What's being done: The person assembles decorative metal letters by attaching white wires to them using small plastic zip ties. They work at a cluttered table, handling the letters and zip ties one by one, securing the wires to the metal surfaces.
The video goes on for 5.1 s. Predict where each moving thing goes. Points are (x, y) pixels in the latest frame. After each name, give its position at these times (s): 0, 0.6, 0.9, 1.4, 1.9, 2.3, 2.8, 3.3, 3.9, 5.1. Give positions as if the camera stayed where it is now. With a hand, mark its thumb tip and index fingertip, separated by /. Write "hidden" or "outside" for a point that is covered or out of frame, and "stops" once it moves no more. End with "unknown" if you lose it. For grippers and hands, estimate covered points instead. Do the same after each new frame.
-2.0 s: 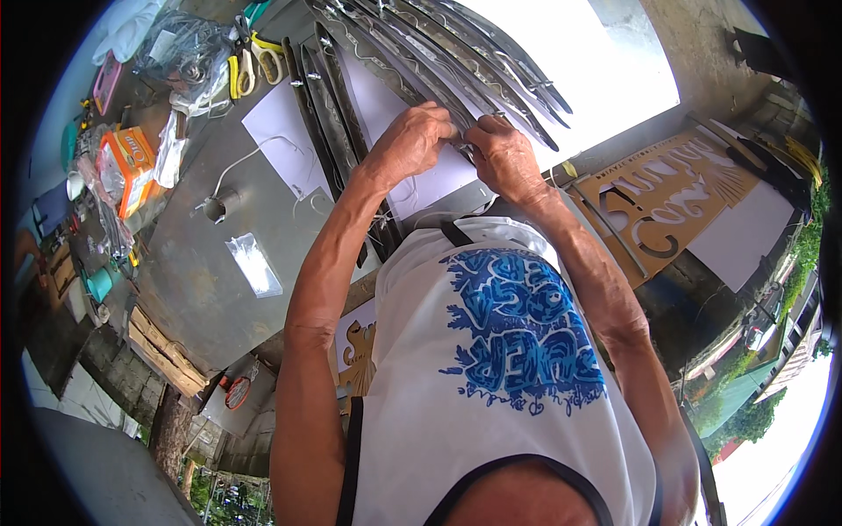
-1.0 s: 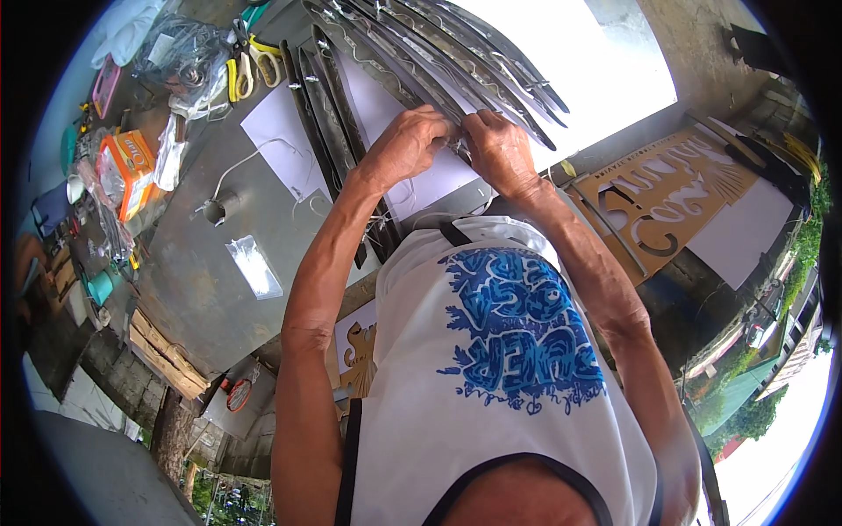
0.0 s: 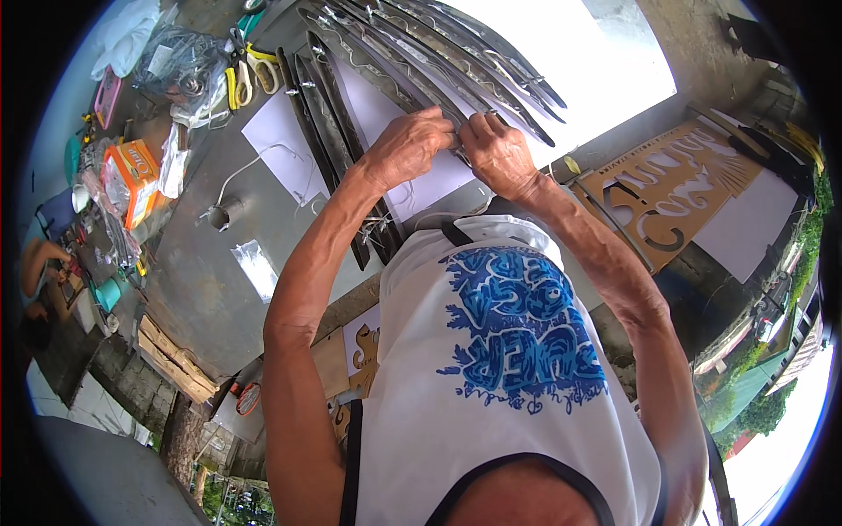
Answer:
long dark metal strip with tapered ends: (368, 76) (380, 75) (381, 85) (377, 85) (378, 93) (400, 89) (431, 78) (430, 76) (429, 71) (434, 68)
long dark metal strip with LED wiring: (410, 72) (415, 73) (417, 80) (414, 82) (416, 85) stops
left hand: (432, 145)/(446, 145) (442, 154)/(447, 148) (440, 153)/(449, 149) (443, 152)/(452, 149) (451, 152)/(452, 150) (445, 164)/(448, 145) (429, 154)/(437, 142) (418, 162)/(427, 153) (423, 165)/(438, 154) (431, 169)/(433, 156)

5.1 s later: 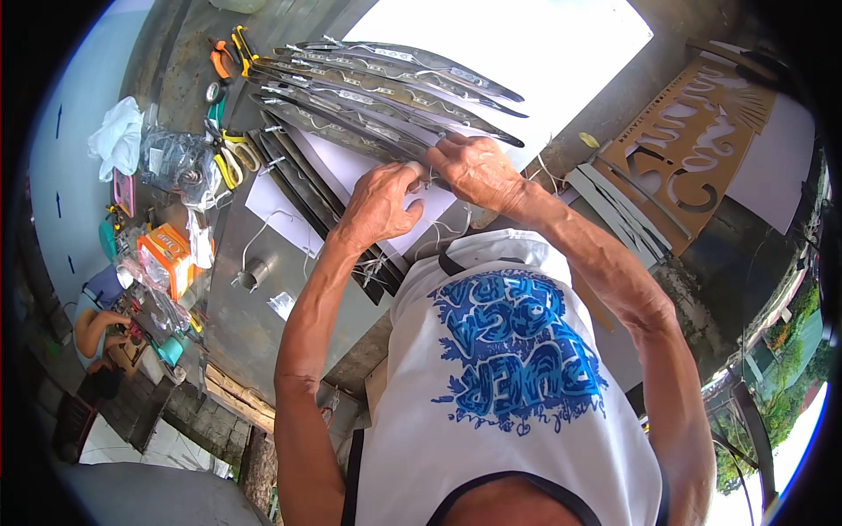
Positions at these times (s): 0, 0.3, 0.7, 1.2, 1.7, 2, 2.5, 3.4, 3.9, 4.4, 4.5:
long dark metal strip with tapered ends: (337, 135) (334, 135) (334, 132) (338, 140) (340, 154) (335, 156) (307, 183) (301, 198) stops
long dark metal strip with LED wiring: (368, 126) (366, 125) (366, 123) (358, 131) (347, 161) (347, 161) (347, 161) (347, 161) (348, 165) (339, 164) (332, 174)
thin white wire: (467, 217) (467, 217) (467, 217) (461, 207) (489, 192) (484, 193) (459, 206) (438, 210) (458, 191) (461, 176) (459, 171)
left hand: (417, 198)/(416, 185) (428, 191)/(419, 175) (430, 185)/(428, 175) (433, 180)/(431, 175) (438, 190)/(437, 171) (440, 183)/(434, 172) (384, 204)/(376, 201) (430, 217)/(416, 206) (457, 194)/(444, 175) (462, 169)/(450, 151) (467, 159)/(455, 143)
right hand: (447, 175)/(439, 161) (452, 178)/(439, 158) (446, 172)/(440, 159) (455, 163)/(449, 155) (526, 170)/(520, 159) (514, 176)/(506, 165) (496, 162)/(483, 157) (476, 164)/(469, 156) (484, 166)/(482, 143) (509, 150)/(496, 147) (498, 142)/(489, 139)

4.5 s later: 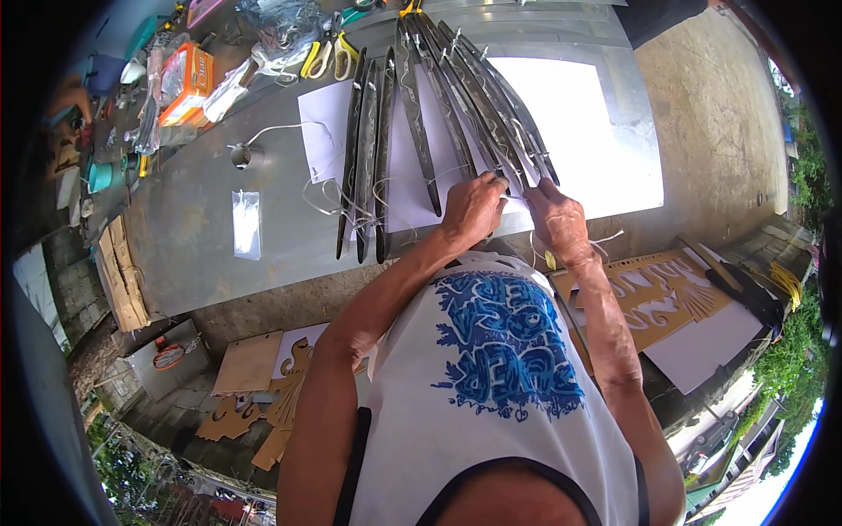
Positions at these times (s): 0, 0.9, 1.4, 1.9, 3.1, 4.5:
thin white wire: (516, 200) (496, 176) (490, 169) (479, 168) (480, 151) (467, 147)
left hand: (504, 202)/(504, 185) (490, 184)/(490, 179) (495, 189)/(488, 182) (487, 187)/(479, 182) (470, 173)/(463, 163) (197, 182)/(201, 176)
right hand: (536, 205)/(532, 199) (502, 161)/(502, 155) (494, 165)/(496, 158) (476, 153)/(482, 150) (494, 132)/(490, 128) (461, 179)/(449, 169)

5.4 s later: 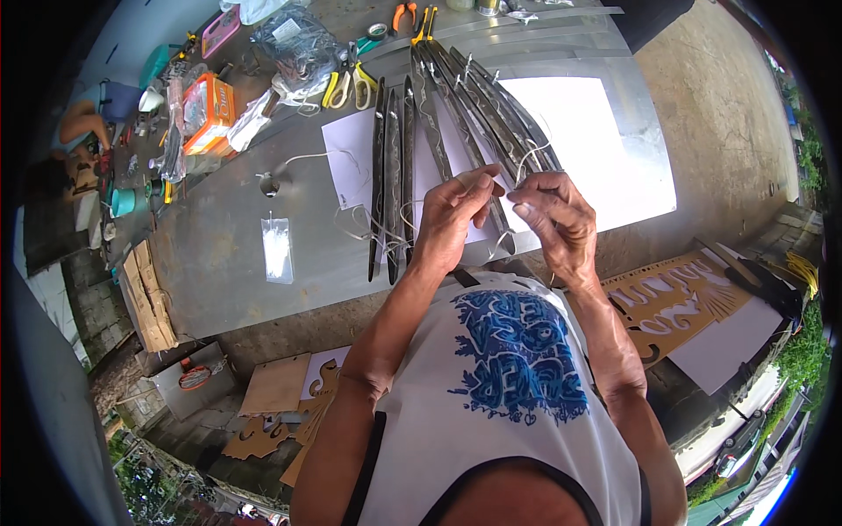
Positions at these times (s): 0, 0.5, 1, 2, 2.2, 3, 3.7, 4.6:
shorter dark metal strip: (483, 124) (483, 124) (483, 124) (483, 124) (487, 144) (473, 144) stops
thin white wire: (522, 164) (533, 157) (523, 163) (503, 162) (500, 159) (497, 166) (507, 166) (509, 160)
small white zip tie: (501, 188) (545, 203) (529, 234) (545, 229) (544, 227) (541, 225) (503, 219) (502, 197)
left hand: (488, 180)/(499, 174) (538, 193)/(543, 180) (522, 210)/(520, 212) (502, 216)/(507, 203) (498, 217)/(503, 203) (494, 195)/(486, 192) (509, 205)/(505, 200) (499, 188)/(496, 186)
right hand: (519, 209)/(511, 196) (552, 207)/(536, 207) (532, 241)/(528, 236) (548, 237)/(541, 236) (546, 233)/(538, 234) (547, 235)/(541, 236) (521, 231)/(519, 226) (515, 238)/(516, 235)

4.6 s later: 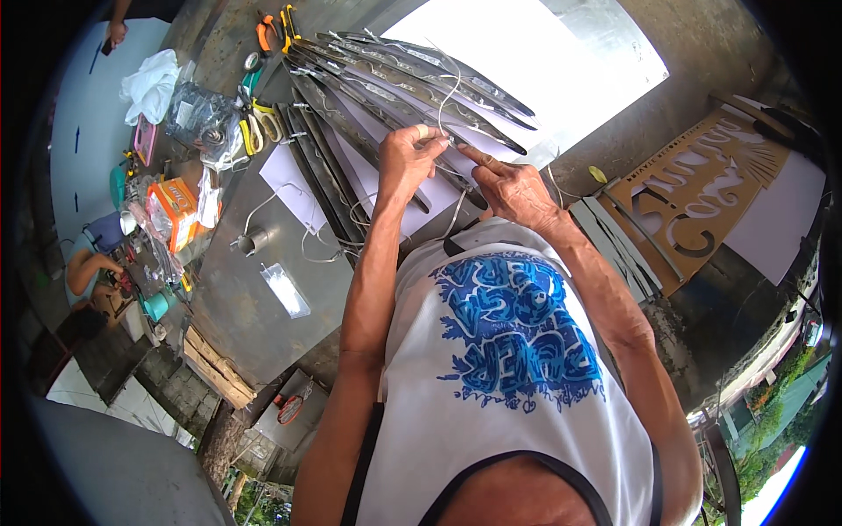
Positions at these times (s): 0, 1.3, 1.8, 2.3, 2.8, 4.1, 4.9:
left hand: (445, 141)/(444, 138) (445, 137)/(444, 135) (451, 138)/(446, 128) (450, 142)/(442, 140) (457, 155)/(452, 147) (464, 154)/(461, 152) (463, 155)/(458, 144)
right hand: (489, 184)/(489, 180) (503, 159)/(502, 154) (483, 145)/(477, 138) (475, 146)/(471, 142) (475, 158)/(473, 155) stops

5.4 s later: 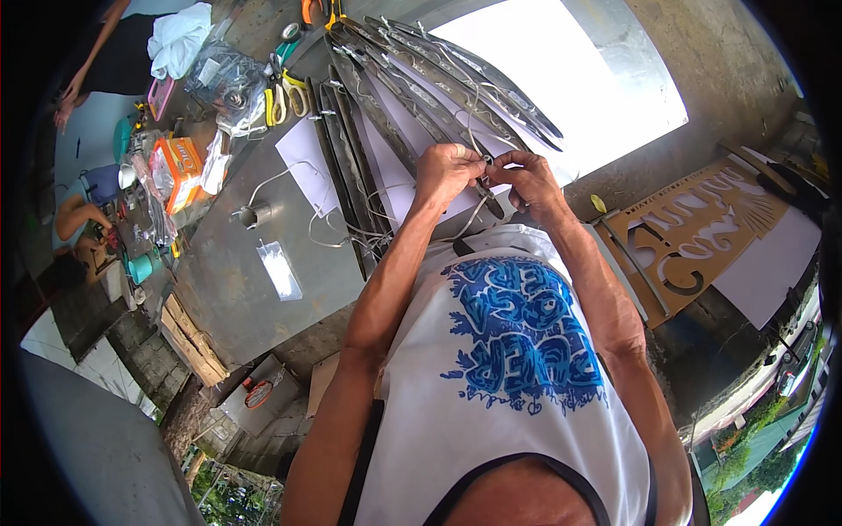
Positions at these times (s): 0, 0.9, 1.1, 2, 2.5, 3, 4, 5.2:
thin white wire: (470, 124) (469, 125) (469, 125) (470, 125) (469, 124) (471, 126) (470, 126) (462, 100)

